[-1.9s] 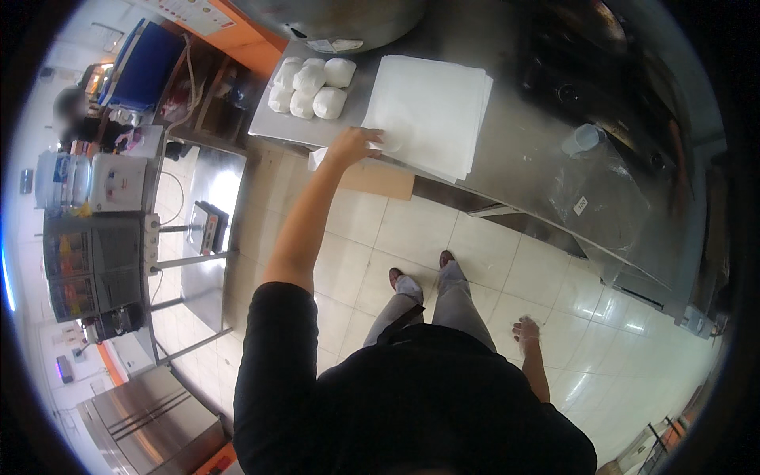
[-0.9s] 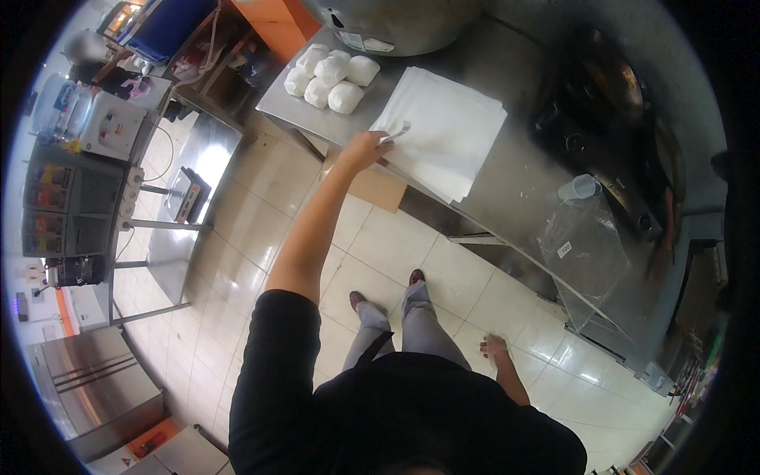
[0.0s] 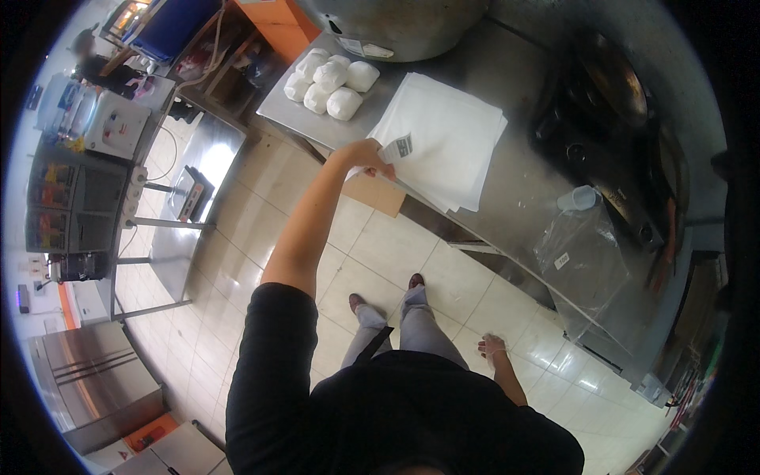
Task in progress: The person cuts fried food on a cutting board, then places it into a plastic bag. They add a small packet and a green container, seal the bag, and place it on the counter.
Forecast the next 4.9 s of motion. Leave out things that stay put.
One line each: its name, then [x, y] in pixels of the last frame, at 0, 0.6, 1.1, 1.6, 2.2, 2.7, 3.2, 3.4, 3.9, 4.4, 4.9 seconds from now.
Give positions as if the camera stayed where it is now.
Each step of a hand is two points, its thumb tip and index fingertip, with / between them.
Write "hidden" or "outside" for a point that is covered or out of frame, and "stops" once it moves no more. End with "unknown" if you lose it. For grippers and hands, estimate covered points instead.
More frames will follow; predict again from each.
long printed paper receipt: [392, 151] [335, 105] [222, 377] [241, 426] [187, 418] [117, 347] [89, 277] [85, 241] [85, 214] [87, 135] [97, 96]
white wrapping paper sheet: [437, 140] [406, 105] [236, 349] [258, 423] [196, 417] [124, 346] [91, 282] [82, 251] [84, 218] [83, 141] [92, 101]
left hand: [391, 180]/[386, 169] [336, 91]/[334, 84] [225, 378]/[226, 376] [241, 429]/[249, 430] [181, 414]/[187, 417] [116, 342]/[119, 344] [90, 273]/[91, 274] [85, 240]/[85, 241] [86, 209]/[88, 210] [87, 132]/[89, 133] [97, 93]/[98, 94]
right hand: [482, 337]/[478, 340] [490, 321]/[486, 324] [420, 295]/[422, 299] [285, 321]/[292, 316] [136, 345]/[144, 347] [97, 304]/[101, 308] [93, 255]/[94, 257] [97, 232]/[98, 234] [95, 171]/[97, 174] [122, 162]/[122, 166] [115, 74]/[117, 76]

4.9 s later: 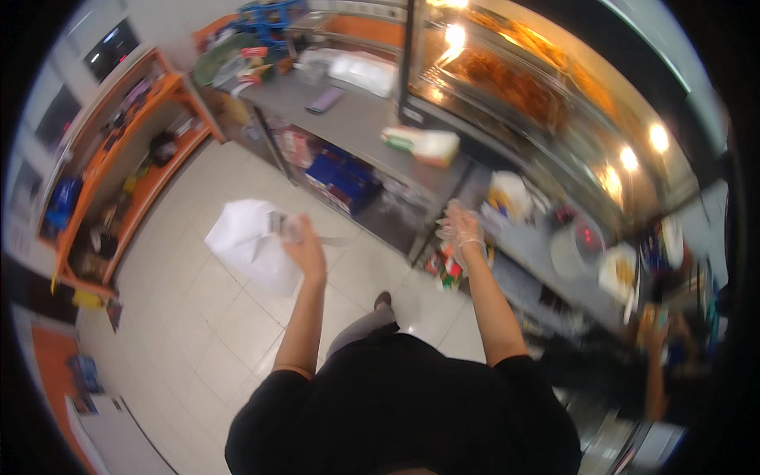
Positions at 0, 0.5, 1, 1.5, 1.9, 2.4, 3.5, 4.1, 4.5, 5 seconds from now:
long printed paper receipt: [289, 229] [401, 163] [397, 186] [410, 194] [397, 219] [399, 214] [371, 176] [471, 196] [525, 213] [559, 256]
white wrapping paper sheet: [254, 243] [362, 135] [406, 160] [426, 165] [418, 153] [421, 156] [418, 168] [518, 240] [553, 226] [577, 253]
white, green and orange takeaway box: [422, 144] [422, 144] [422, 144] [422, 144] [422, 144] [397, 148] [401, 146] [544, 218] [591, 213] [615, 245]
chopped fried food pieces: [623, 273] [623, 273] [623, 273] [623, 273] [623, 273] [623, 273] [623, 273] [623, 273] [621, 274] [607, 274]
left hand: [303, 217]/[289, 218] [393, 167]/[396, 156] [388, 192]/[396, 190] [409, 203]/[409, 193] [402, 169]/[382, 174] [403, 170]/[398, 182] [391, 179]/[388, 182] [491, 224]/[488, 218] [544, 240]/[527, 222] [575, 273]/[557, 256]
right hand: [453, 208]/[449, 218] [425, 171]/[420, 181] [455, 158]/[454, 169] [461, 185]/[464, 186] [460, 179]/[460, 183] [461, 183]/[462, 185] [437, 172]/[437, 178] [596, 311]/[589, 312] [619, 272]/[631, 282] [601, 266]/[603, 267]

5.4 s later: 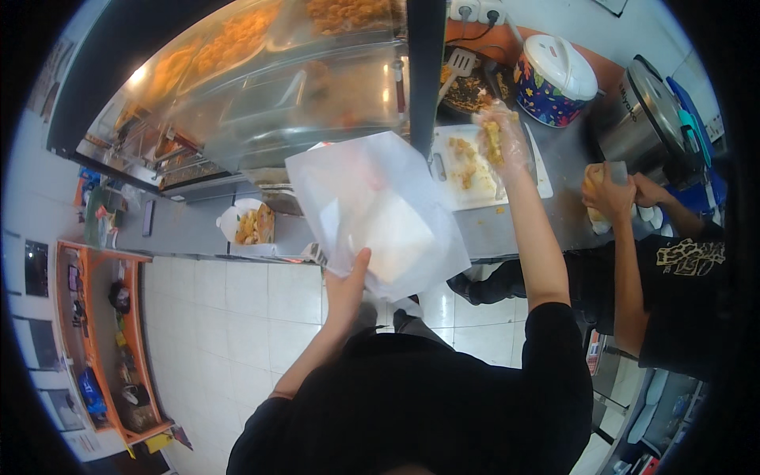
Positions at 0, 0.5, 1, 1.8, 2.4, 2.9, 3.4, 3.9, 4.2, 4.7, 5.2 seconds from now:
long printed paper receipt: [317, 254] [325, 258] [302, 273] [308, 272] [235, 332] [177, 340] [130, 305] [140, 248] stops
white wrapping paper sheet: [378, 214] [365, 220] [364, 240] [343, 237] [218, 315] [154, 322] [116, 283] [117, 227] [117, 227] [112, 226] [121, 228]
white, green and orange takeaway box: [370, 208] [350, 178] [334, 208] [318, 208] [214, 290] [154, 310] [115, 281] [129, 221] [129, 218] [125, 217] [133, 217]
blue and white paper bowl of fried food: [247, 223] [247, 223] [247, 223] [247, 223] [247, 223] [294, 189] [156, 215] [127, 202] stops
chopped fried food pieces: [493, 140] [387, 239] [365, 245] [354, 241] [245, 308] [170, 316] [125, 283] [129, 225] [128, 228] [125, 226] [132, 229]
left hand: [366, 254]/[353, 240] [372, 256]/[363, 240] [345, 269]/[337, 255] [345, 263]/[338, 248] [250, 321]/[252, 305] [179, 327]/[181, 318] [131, 292]/[134, 288] [137, 239]/[140, 234] [135, 239]/[139, 234] [129, 237]/[134, 232] [132, 241]/[139, 237]
right hand: [492, 115]/[486, 119] [396, 235]/[381, 216] [466, 145]/[455, 146] [484, 144]/[479, 153] [253, 282]/[247, 273] [301, 201]/[308, 188] [151, 218]/[156, 211] [126, 239]/[131, 232] [132, 231]/[138, 228] [135, 229]/[139, 226] [143, 238]/[145, 236]

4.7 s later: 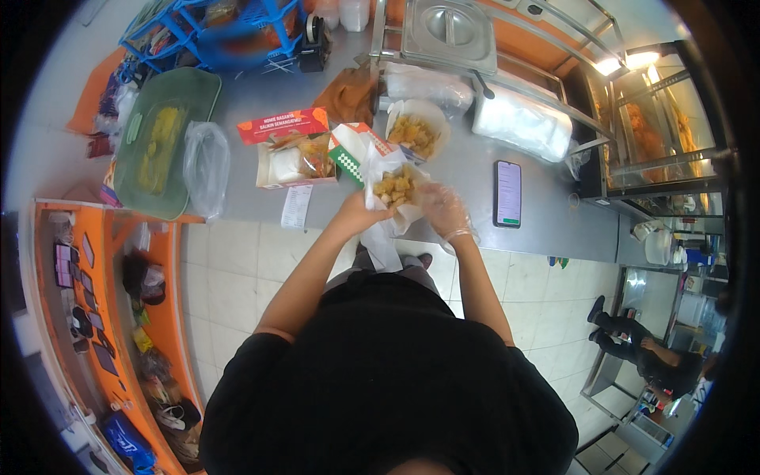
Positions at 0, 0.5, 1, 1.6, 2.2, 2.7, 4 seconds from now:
long printed paper receipt: [378, 243] [363, 234] [371, 240] [368, 239] [399, 219] [480, 162] [443, 205]
white wrapping paper sheet: [394, 188] [391, 191] [395, 195] [400, 204] [437, 206] [437, 206] [388, 215]
chopped fried food pieces: [394, 186] [390, 192] [394, 194] [389, 195] [412, 193] hidden [388, 210]
left hand: [392, 211]/[385, 198] [359, 214]/[366, 206] [375, 220]/[374, 205] [379, 233]/[376, 218] [390, 242]/[412, 230] [481, 147]/[489, 156] [359, 216]/[351, 214]
right hand: [424, 197]/[423, 192] [437, 220]/[433, 213] [431, 206]/[428, 204] [387, 200]/[392, 197] [512, 170]/[514, 168] [491, 185]/[496, 171] [444, 228]/[453, 226]

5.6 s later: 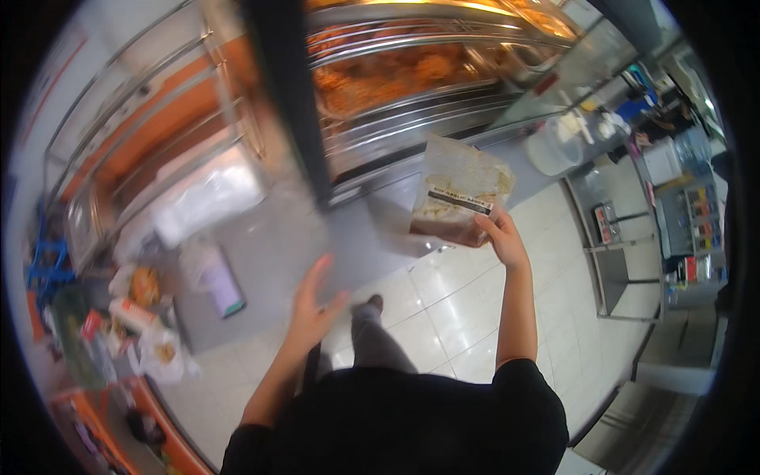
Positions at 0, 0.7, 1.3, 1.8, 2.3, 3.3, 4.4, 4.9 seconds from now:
white wrapping paper sheet: [161, 353] [161, 353] [161, 353] [161, 353] [161, 353] [161, 353] [161, 353] [178, 339]
clear plastic pouch of brown sauce: [460, 192] [132, 383] [124, 377] [128, 376] [135, 385] [140, 375] [145, 363] [134, 367]
left hand: [340, 294]/[325, 262] [113, 390]/[113, 387] [102, 377]/[104, 377] [130, 399]/[131, 403] [133, 408]/[135, 414] [136, 398]/[140, 405] [139, 386]/[141, 393] [135, 381]/[135, 386]
right hand: [480, 218]/[474, 209] [161, 404]/[161, 404] [141, 403]/[144, 407] [140, 401]/[138, 399] [149, 396]/[149, 398] [152, 374]/[154, 379] [166, 355]/[168, 356] [177, 330]/[175, 315]

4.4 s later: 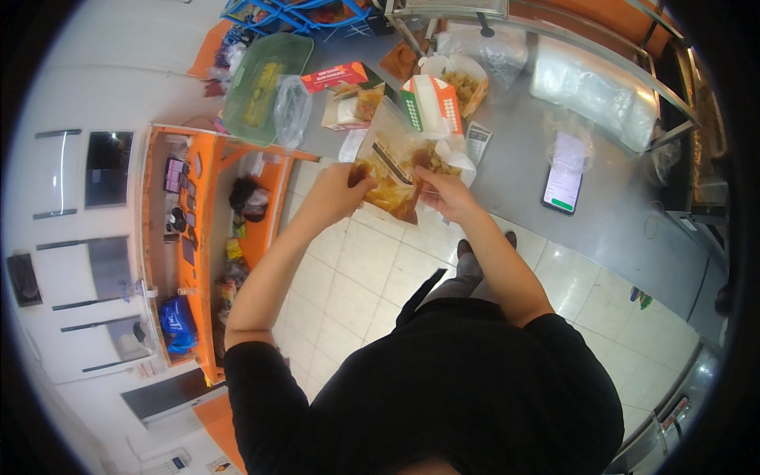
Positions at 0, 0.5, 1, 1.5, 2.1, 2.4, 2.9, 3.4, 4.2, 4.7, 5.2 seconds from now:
clear plastic pouch of brown sauce: [393, 163] [393, 157] [403, 153] [403, 159] [409, 172] [396, 173] [394, 177] [400, 156] [421, 163] [680, 195] [681, 217]
left hand: [375, 182]/[365, 190] [378, 173]/[367, 177] [384, 169]/[370, 175] [385, 174]/[374, 180] [385, 185]/[373, 189] [373, 190]/[364, 188] [368, 192]/[357, 194] [373, 174]/[359, 179] [385, 169]/[378, 148] [489, 205]/[487, 182] [539, 223]/[534, 200]
right hand: [418, 172]/[415, 175] [460, 163]/[465, 147] [442, 173]/[442, 170] [425, 161]/[418, 160] [432, 173]/[427, 177] [422, 174]/[417, 178] [421, 172]/[418, 176] [429, 155]/[429, 158] [457, 181]/[454, 175] [676, 234]/[677, 227] [629, 264]/[657, 239]

